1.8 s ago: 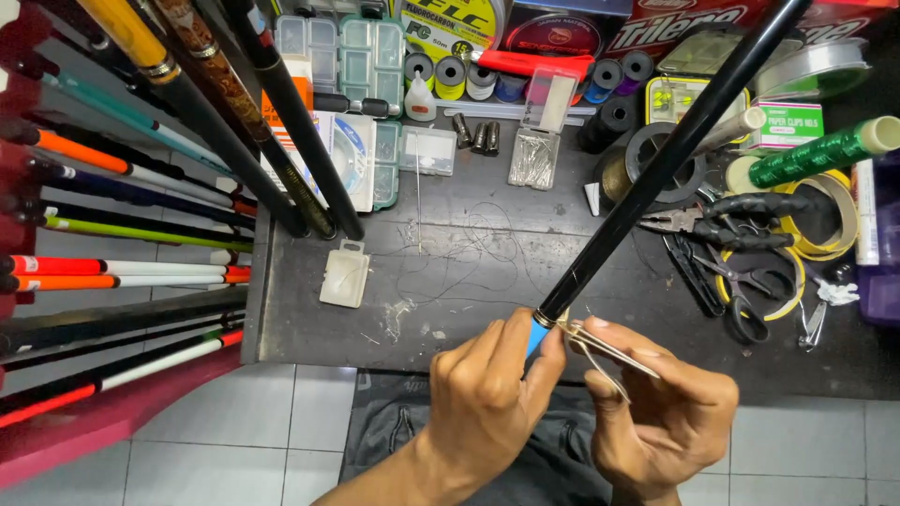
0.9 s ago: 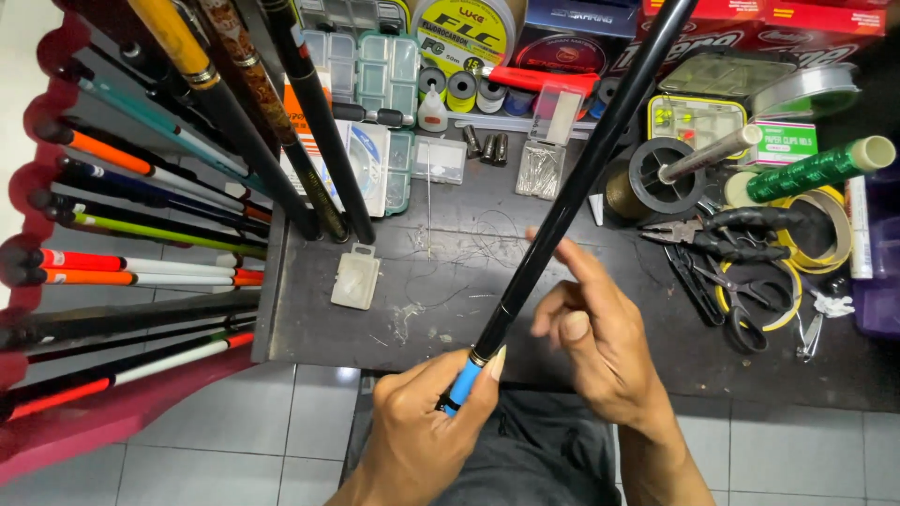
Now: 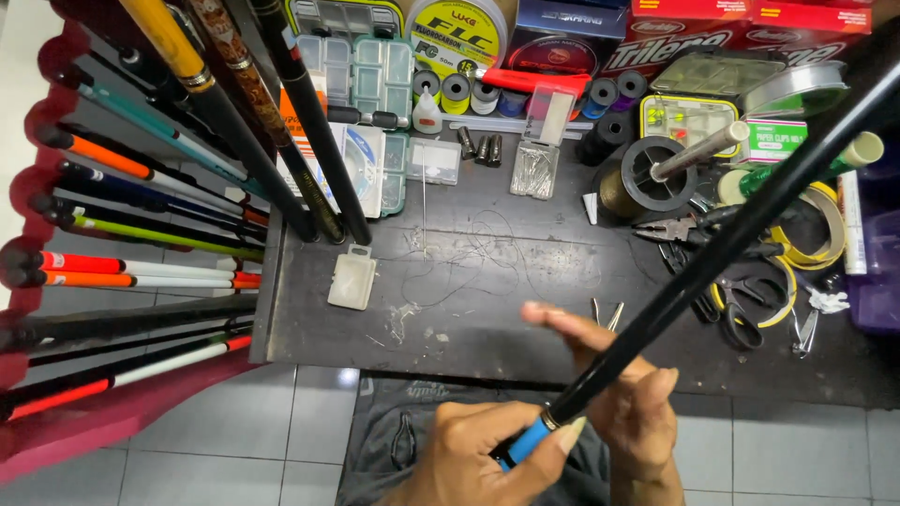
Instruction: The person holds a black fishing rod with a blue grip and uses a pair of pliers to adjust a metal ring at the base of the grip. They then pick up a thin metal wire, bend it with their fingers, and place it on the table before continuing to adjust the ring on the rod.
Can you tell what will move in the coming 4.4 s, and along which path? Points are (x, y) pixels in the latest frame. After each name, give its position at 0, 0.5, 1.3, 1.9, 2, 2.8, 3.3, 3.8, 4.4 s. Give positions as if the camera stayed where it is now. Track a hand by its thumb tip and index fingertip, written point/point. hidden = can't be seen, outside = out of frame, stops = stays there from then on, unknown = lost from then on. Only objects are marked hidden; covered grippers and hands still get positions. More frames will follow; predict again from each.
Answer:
black fishing rod with blue grip: (689, 284) (636, 238) (685, 271) (620, 232) (621, 233) (618, 232) (621, 237) (637, 244) (631, 242)
left hand: (573, 431)/(534, 461) (559, 384)/(526, 433) (583, 400)/(537, 440) (558, 367)/(521, 410) (567, 397)/(552, 386) (535, 367)/(538, 395) (555, 393)/(530, 377) (558, 392)/(566, 384) (557, 399)/(560, 366)
right hand: (671, 377)/(552, 320) (599, 395)/(590, 398) (621, 393)/(536, 367) (684, 414)/(674, 413) (687, 414)/(676, 411) (691, 398)/(680, 398) stops

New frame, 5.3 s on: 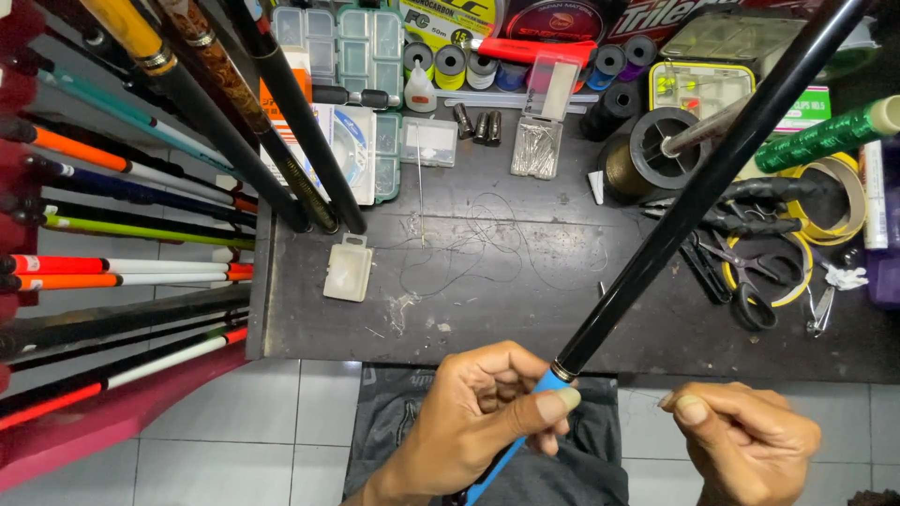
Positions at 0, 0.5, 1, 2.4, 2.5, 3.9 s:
black fishing rod with blue grip: (664, 242) (657, 241) (658, 244) (674, 246) (674, 243) (680, 251)
left hand: (566, 401)/(566, 399) (565, 406)/(543, 385) (574, 413)/(544, 385) (562, 391)/(585, 405) (561, 383)/(587, 411) (584, 416)/(599, 391)
right hand: (684, 400)/(671, 399) (681, 397)/(668, 396) (681, 399)/(670, 401) (670, 400)/(662, 401) (668, 398)/(662, 399) (649, 404)/(646, 409)

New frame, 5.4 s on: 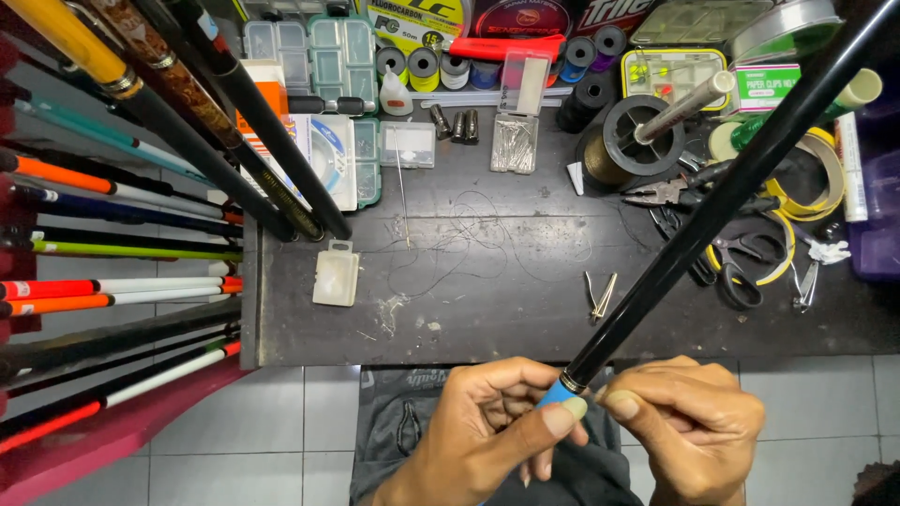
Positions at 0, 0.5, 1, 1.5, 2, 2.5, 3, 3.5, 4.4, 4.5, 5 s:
black fishing rod with blue grip: (683, 253) (662, 252) (669, 255) (661, 242) (666, 242) (656, 222) (658, 226) (677, 228) (662, 232) (665, 235) (653, 232)
left hand: (573, 410)/(589, 402) (573, 387)/(581, 426) (576, 398)/(586, 433) (574, 395)/(574, 428) (580, 388)/(575, 419) (584, 402)/(553, 369) (578, 405)/(535, 378) (567, 390)/(579, 395) (582, 405)/(549, 362) (587, 410)/(556, 366) (573, 392)/(547, 361)
right hand: (611, 397)/(609, 404) (612, 408)/(607, 404) (662, 434)/(615, 332) (608, 406)/(601, 403) (620, 393)/(626, 382) (608, 372)/(613, 362) (600, 375)/(604, 364) (603, 384)/(604, 368) (607, 394)/(613, 379) (603, 392)/(612, 381) (605, 401)/(613, 388)

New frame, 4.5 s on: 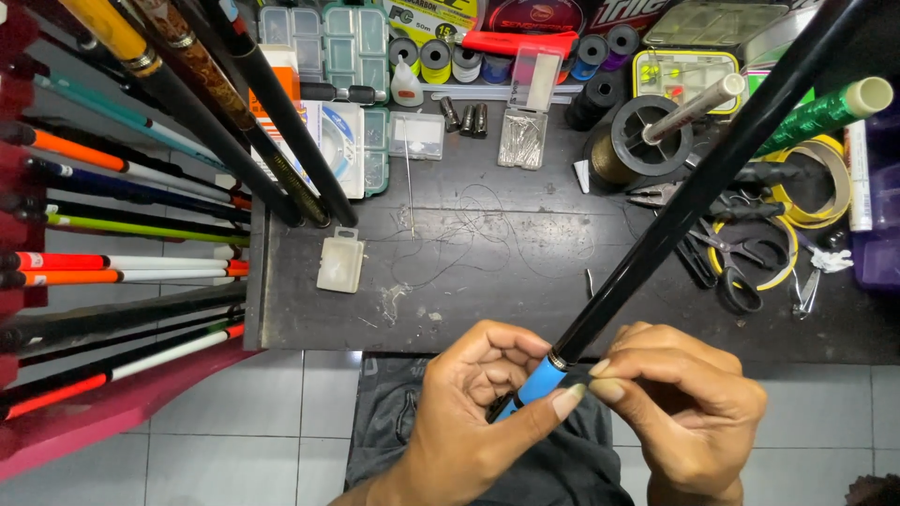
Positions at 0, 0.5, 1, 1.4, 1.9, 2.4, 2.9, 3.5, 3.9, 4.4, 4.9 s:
black fishing rod with blue grip: (664, 232) (651, 229) (649, 223) (653, 224) (647, 228) (626, 209) (477, 196) (512, 206) (466, 206) (522, 202) (521, 209)
thin straight metal wire (needle): (409, 187) (409, 187) (409, 187) (409, 187) (409, 187) (409, 187) (409, 187) (409, 187) (409, 187) (409, 187) (443, 162)
left hand: (578, 400)/(551, 357) (566, 382)/(542, 351) (564, 377)/(546, 346) (564, 385)/(552, 366) (563, 365)/(541, 381) (536, 343)/(500, 368) (423, 330)/(413, 333) (439, 353)/(421, 352) (408, 350)/(391, 345) (435, 359)/(418, 361) (436, 348)/(418, 357)
right hand: (595, 384)/(605, 374) (597, 392)/(605, 381) (598, 380)/(605, 370) (595, 372)/(603, 363) (592, 371)/(598, 358) (549, 343)/(557, 339) (491, 236)/(492, 228) (451, 217)/(461, 209) (510, 178)/(518, 194) (386, 183)/(411, 198) (432, 169)/(436, 182)

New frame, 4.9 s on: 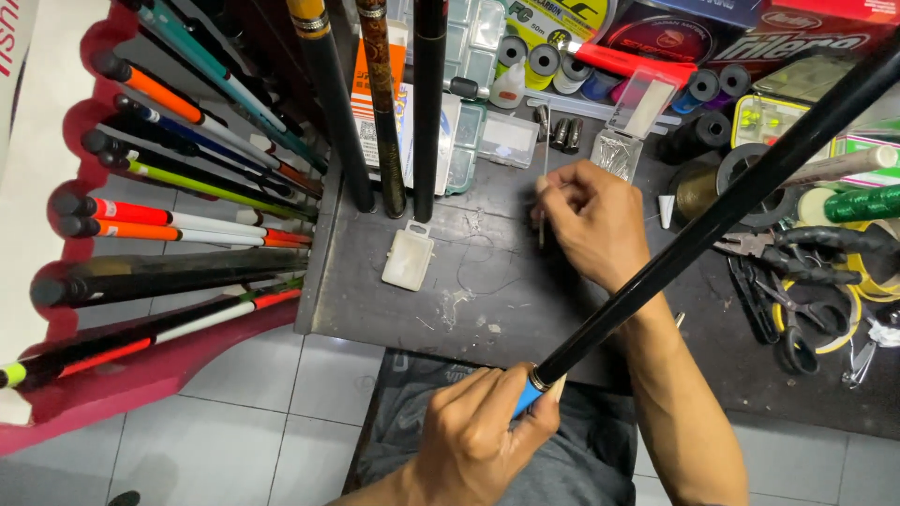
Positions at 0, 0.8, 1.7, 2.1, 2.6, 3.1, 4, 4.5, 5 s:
black fishing rod with blue grip: (682, 253) (695, 235) (734, 242) (778, 283) (773, 285) (771, 280) (816, 270) (725, 234) (695, 235)
thin straight metal wire (needle): (544, 176) (611, 204) (706, 356) (666, 441) (662, 447) (590, 330) (499, 181) (505, 196) (505, 196)
left hand: (558, 381)/(532, 385) (569, 370)/(542, 370) (607, 372)/(570, 378) (630, 407)/(597, 411) (627, 409)/(591, 412) (633, 405)/(592, 410) (647, 425)/(607, 441) (617, 391)/(597, 386) (606, 375)/(588, 371)
right hand: (542, 183)/(543, 196) (575, 177)/(577, 192) (742, 390)/(724, 397) (715, 491)/(707, 471) (714, 489)/(704, 481) (752, 490)/(735, 475) (500, 205)/(510, 222) (735, 305)/(735, 364) unknown

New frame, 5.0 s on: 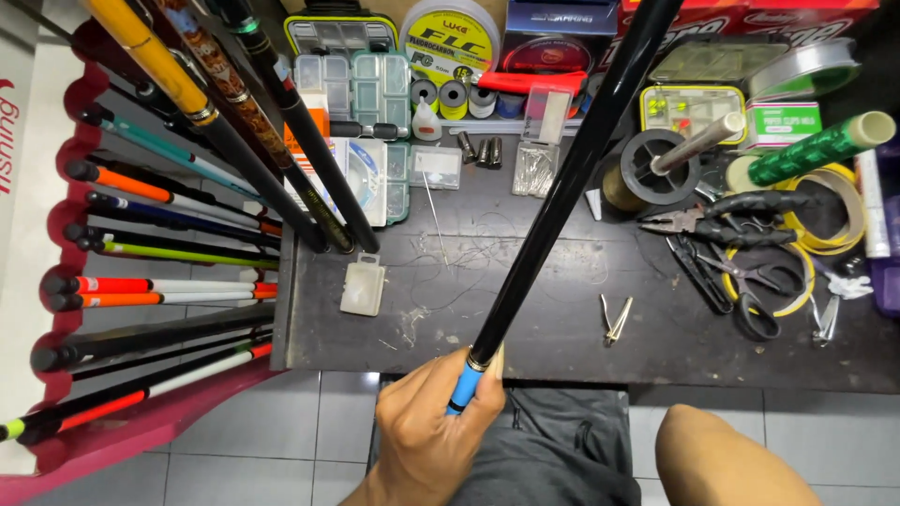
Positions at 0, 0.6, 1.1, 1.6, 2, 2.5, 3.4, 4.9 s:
black fishing rod with blue grip: (548, 225) (541, 232) (544, 233) (566, 217) (601, 210) (594, 209) (603, 212) (605, 218)
left hand: (492, 361)/(479, 359) (496, 359)/(482, 351) (500, 354)/(485, 342) (502, 349)/(490, 348) (522, 351)/(507, 350) (522, 346)/(508, 355) (548, 361)/(503, 313) (554, 384)/(555, 349)

